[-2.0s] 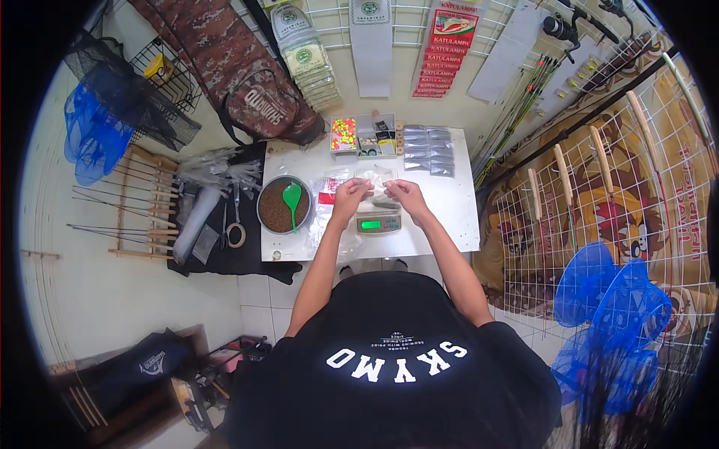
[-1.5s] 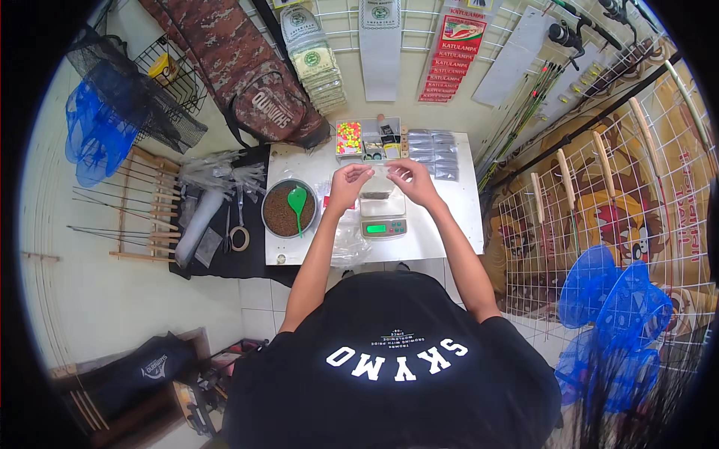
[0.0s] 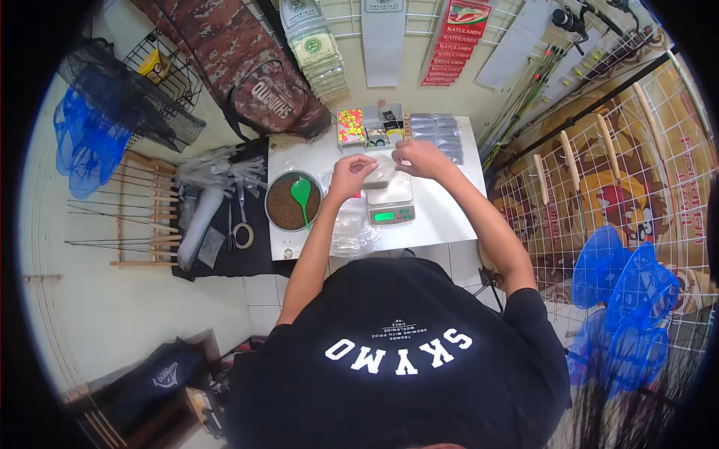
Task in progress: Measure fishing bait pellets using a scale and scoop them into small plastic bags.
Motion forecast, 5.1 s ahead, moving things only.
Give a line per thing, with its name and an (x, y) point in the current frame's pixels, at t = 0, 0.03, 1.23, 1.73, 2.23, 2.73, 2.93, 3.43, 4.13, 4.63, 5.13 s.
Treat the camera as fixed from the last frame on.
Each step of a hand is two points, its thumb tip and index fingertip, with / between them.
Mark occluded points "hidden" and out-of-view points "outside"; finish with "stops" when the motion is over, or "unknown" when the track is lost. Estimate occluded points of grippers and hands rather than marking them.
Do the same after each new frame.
small clear plastic bag of bait pellets: (377, 176) (381, 177) (387, 177) (390, 165) (385, 187) (386, 180) stops
left hand: (376, 167)/(375, 165) (377, 167)/(376, 165) (381, 158)/(384, 158) (382, 163)/(382, 163) (375, 212)/(377, 213) (375, 203)/(375, 200) (374, 203)/(374, 201) (373, 198)/(374, 196) (371, 204)/(372, 202) (370, 198)/(371, 195) (376, 195)/(372, 186)
right hand: (400, 169)/(404, 164) (399, 168)/(404, 163) (408, 163)/(412, 156) (410, 167)/(410, 164) (397, 216)/(397, 212) (400, 204)/(400, 202) (403, 203)/(404, 201) (402, 200)/(407, 199) (401, 205)/(405, 204) (400, 198)/(407, 200) (397, 186)/(405, 187)

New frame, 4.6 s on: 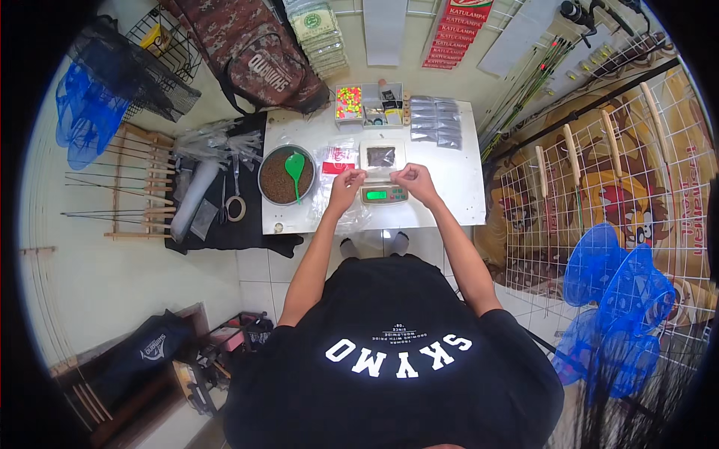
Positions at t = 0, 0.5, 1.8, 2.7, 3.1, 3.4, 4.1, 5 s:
small clear plastic bag of bait pellets: (381, 161) (381, 157) (383, 157) (382, 160) (382, 149) (382, 148) (333, 161) (339, 175)
left hand: (364, 176)/(366, 174) (370, 173)/(367, 164) (376, 165)/(372, 156) (375, 175)/(373, 162) (375, 160)/(373, 149) (377, 142)/(376, 134) (326, 159)/(333, 158) (332, 172)/(334, 174)
right hand: (394, 178)/(401, 180) (392, 165)/(400, 166) (393, 152)/(396, 145) (393, 160)/(393, 154) (389, 165)/(400, 146) (382, 167)/(388, 151) (341, 155)/(339, 157) (342, 173)/(348, 172)

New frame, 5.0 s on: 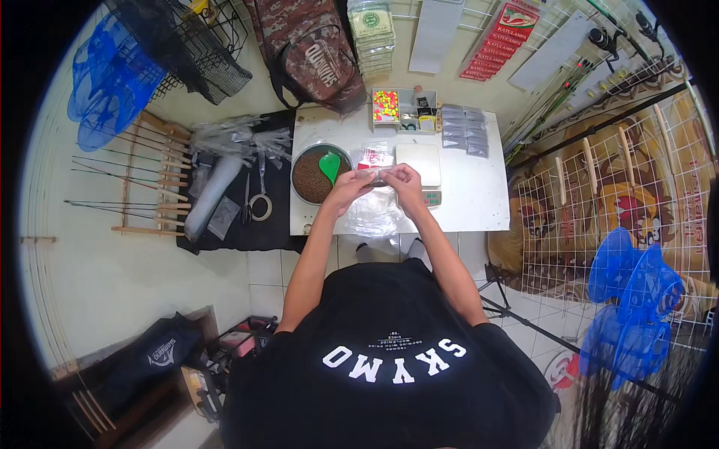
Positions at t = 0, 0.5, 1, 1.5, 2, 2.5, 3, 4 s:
small clear plastic bag of bait pellets: (379, 177) (389, 175) (403, 174) (405, 172) (411, 173) (404, 169) (396, 182) (378, 181)
left hand: (372, 174)/(372, 176) (389, 181)/(384, 167) (394, 168)/(396, 168) (397, 166)/(397, 166) (402, 164)/(405, 166) (406, 176)/(405, 165) (397, 181)/(398, 175) (378, 181)/(379, 177)
right hand: (383, 176)/(388, 174) (402, 173)/(401, 172) (412, 168)/(412, 167) (414, 168)/(419, 172) (417, 170)/(423, 172) (418, 169)/(423, 171) (409, 177)/(413, 176) (385, 184)/(394, 187)

